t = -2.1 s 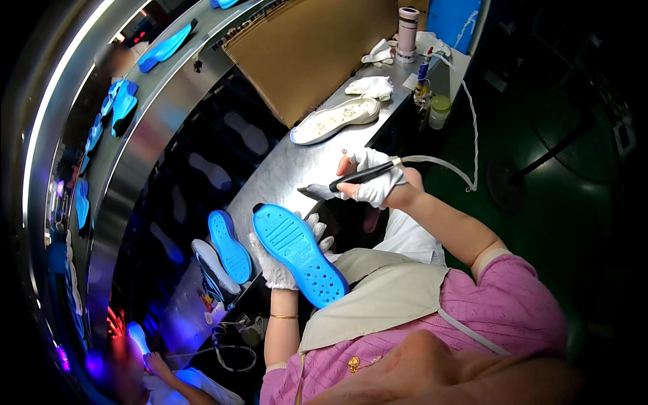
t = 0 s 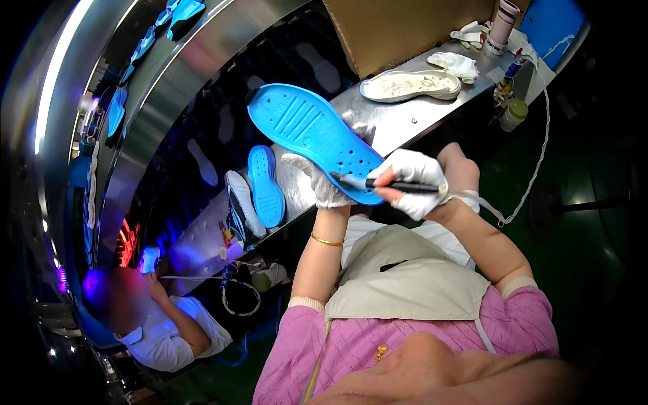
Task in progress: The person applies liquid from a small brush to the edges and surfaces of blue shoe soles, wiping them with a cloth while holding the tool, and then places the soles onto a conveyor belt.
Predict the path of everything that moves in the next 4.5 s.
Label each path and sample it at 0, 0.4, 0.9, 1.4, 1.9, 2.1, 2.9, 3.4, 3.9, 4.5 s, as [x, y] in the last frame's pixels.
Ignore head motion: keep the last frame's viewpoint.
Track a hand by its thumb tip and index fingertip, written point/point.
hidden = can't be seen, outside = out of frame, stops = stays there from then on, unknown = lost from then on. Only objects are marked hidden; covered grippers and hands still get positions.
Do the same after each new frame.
blue shoe sole: [318, 142] [297, 134] [352, 120] [361, 132] [340, 127] [304, 139] [360, 173] [336, 164] [324, 130] [312, 119]
black-handled brush with feed tube: [390, 185] [391, 189] [410, 177] [401, 163] [418, 155] [419, 144] [381, 190] [390, 177] stops
left hand: [286, 161]/[332, 119] [263, 167]/[304, 103] [314, 135]/[364, 106] [350, 102]/[366, 110] [308, 108]/[333, 105] [267, 125]/[312, 113] [319, 159]/[358, 142] [293, 164]/[330, 136] [288, 168]/[324, 134] [275, 150]/[312, 116]
right hand: [381, 191]/[382, 184] [387, 193]/[389, 182] [403, 193]/[404, 183] [397, 178]/[394, 173] [406, 170]/[405, 160] [407, 157]/[415, 146] [376, 189]/[374, 179] [378, 185]/[379, 179] [373, 195]/[375, 192] [378, 195]/[376, 190]

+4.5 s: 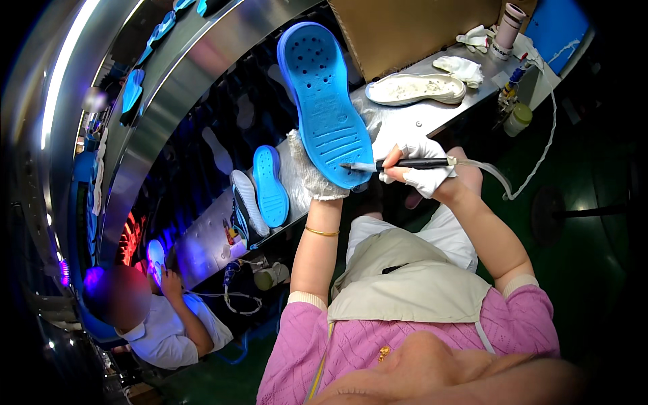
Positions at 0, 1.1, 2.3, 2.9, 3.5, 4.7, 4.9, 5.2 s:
blue shoe sole: [324, 107] [386, 118] [369, 147] [349, 143] [351, 150] [126, 87] hidden hidden
black-handled brush with feed tube: [399, 164] [407, 156] [399, 151] [395, 173] [397, 187] [404, 159] [397, 155] [392, 161]
left hand: [287, 135]/[324, 106] [352, 97]/[376, 104] [331, 142]/[375, 135] [314, 150]/[353, 135] [327, 142]/[346, 138] [160, 53]/[143, 47] [146, 68]/[134, 60] [144, 94]/[130, 98]
right hand: [387, 180]/[385, 174] [398, 177]/[396, 168] [401, 154]/[400, 150] [382, 186]/[384, 178] [385, 205]/[386, 194] [424, 146]/[415, 147] [412, 146]/[407, 146] [390, 173]/[393, 161]

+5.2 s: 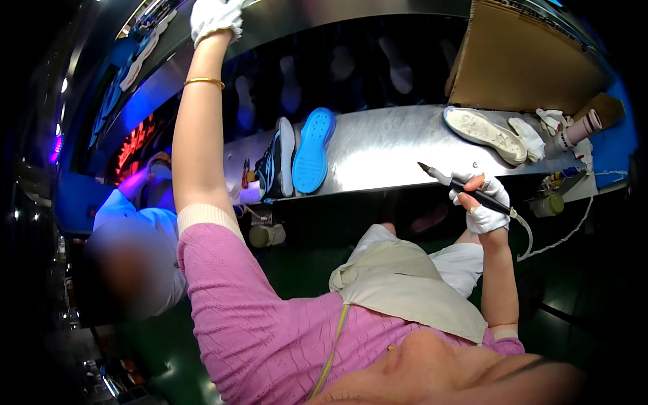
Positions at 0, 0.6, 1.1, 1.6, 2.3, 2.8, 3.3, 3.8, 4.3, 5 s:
blue shoe sole: hidden [354, 176] [378, 218] [393, 201] [415, 204] [393, 204] [395, 204] [380, 155] [371, 128] [430, 125]
black-handled brush with feed tube: [466, 189] [495, 188] [450, 195] [414, 221] [447, 183] [415, 216] [429, 216] [433, 200] [436, 211] [450, 201]
left hand: outside [313, 62]/[371, 80] [340, 169]/[395, 170] [349, 153]/[398, 148] [375, 160]/[413, 152] [356, 152]/[406, 149] [364, 184]/[408, 183] [335, 154]/[401, 137] [317, 138]/[389, 95] [403, 118]/[440, 117]
right hand: [459, 198]/[467, 190] [491, 191]/[497, 183] [443, 196]/[452, 184] [415, 226]/[412, 223] [435, 186]/[440, 179] [407, 221]/[412, 213] [425, 219]/[429, 213] [420, 204]/[423, 196] [425, 214]/[430, 205] [436, 206]/[438, 201]

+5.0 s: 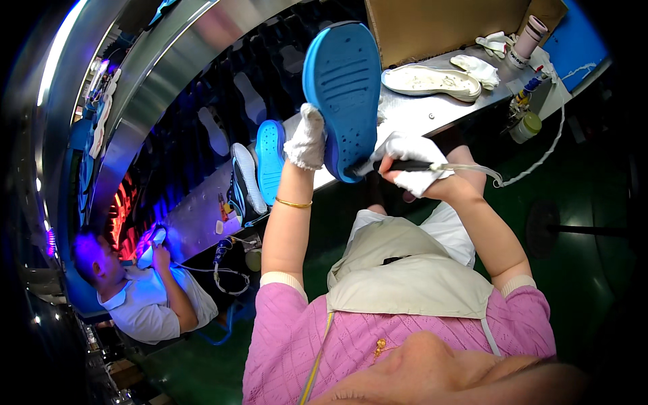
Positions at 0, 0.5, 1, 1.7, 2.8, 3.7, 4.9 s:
blue shoe sole: [345, 101] [355, 115] [319, 79] [376, 166] [349, 134] [325, 108] [383, 107]
black-handled brush with feed tube: [400, 166] [404, 161] [419, 120] [403, 163] [399, 170] [397, 165] [394, 165]
left hand: [306, 109]/[360, 88] [348, 80]/[365, 97] [274, 82]/[311, 75] [341, 140]/[374, 129] [311, 148]/[353, 123] [286, 131]/[323, 104] [342, 89]/[370, 101]
right hand: [388, 176]/[387, 170] [389, 177]/[386, 170] [412, 134]/[415, 124] [388, 164]/[391, 154] [386, 174]/[391, 171] [385, 180]/[387, 175] [388, 178]/[390, 170]

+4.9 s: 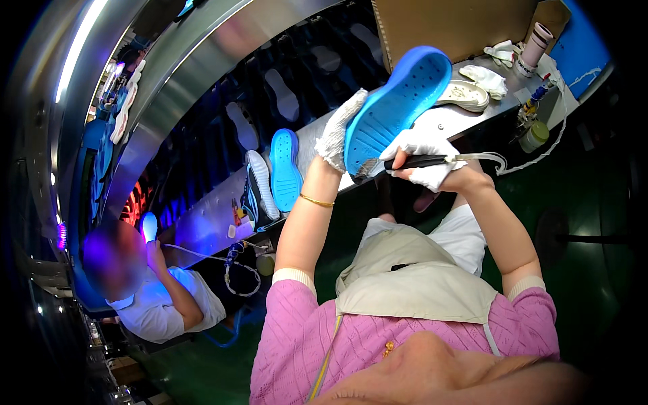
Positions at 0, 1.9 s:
blue shoe sole: [395, 109] [385, 154]
black-handled brush with feed tube: [405, 163] [429, 115]
left hand: [358, 92]/[383, 104] [351, 150]/[398, 146]
right hand: [400, 176]/[402, 167] [415, 118]/[420, 111]

